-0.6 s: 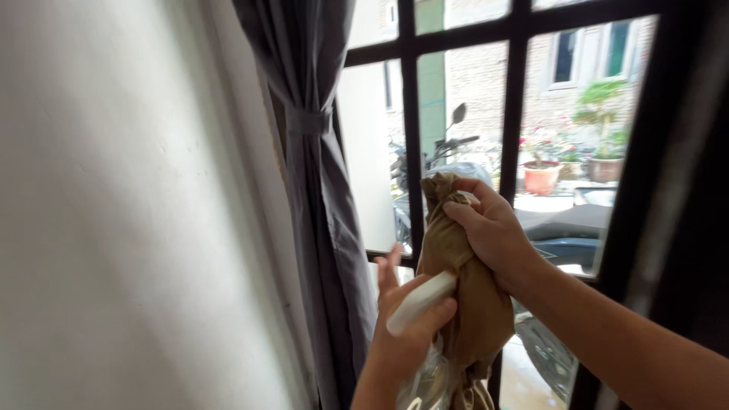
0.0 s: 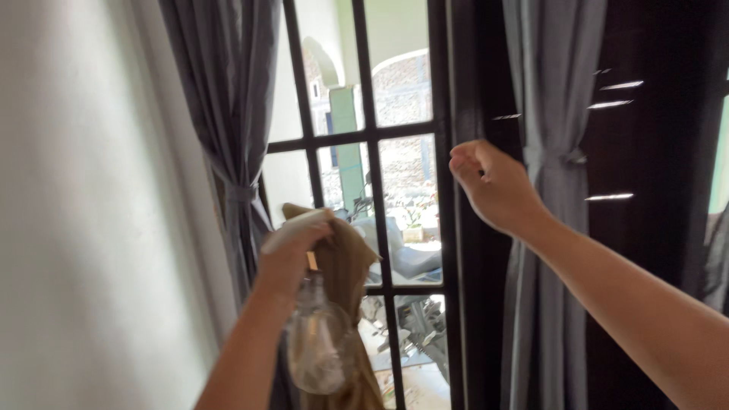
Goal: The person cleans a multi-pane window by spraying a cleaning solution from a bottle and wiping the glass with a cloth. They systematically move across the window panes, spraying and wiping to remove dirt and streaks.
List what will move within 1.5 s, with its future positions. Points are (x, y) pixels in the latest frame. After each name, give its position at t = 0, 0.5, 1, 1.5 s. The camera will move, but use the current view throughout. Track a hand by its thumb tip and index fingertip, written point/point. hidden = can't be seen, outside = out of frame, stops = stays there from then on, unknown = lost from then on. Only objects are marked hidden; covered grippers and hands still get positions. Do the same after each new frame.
clear spray bottle with white nozzle: (316, 328) (284, 302) (299, 299) (307, 303)
brown cloth: (345, 279) (304, 263) (318, 260) (329, 261)
left hand: (322, 225)/(327, 218) (278, 207)/(280, 204) (295, 211)/(297, 206) (308, 212)/(311, 209)
right hand: (451, 161)/(455, 157) (565, 101)/(548, 109) (570, 109)/(553, 117) (597, 99)/(577, 106)

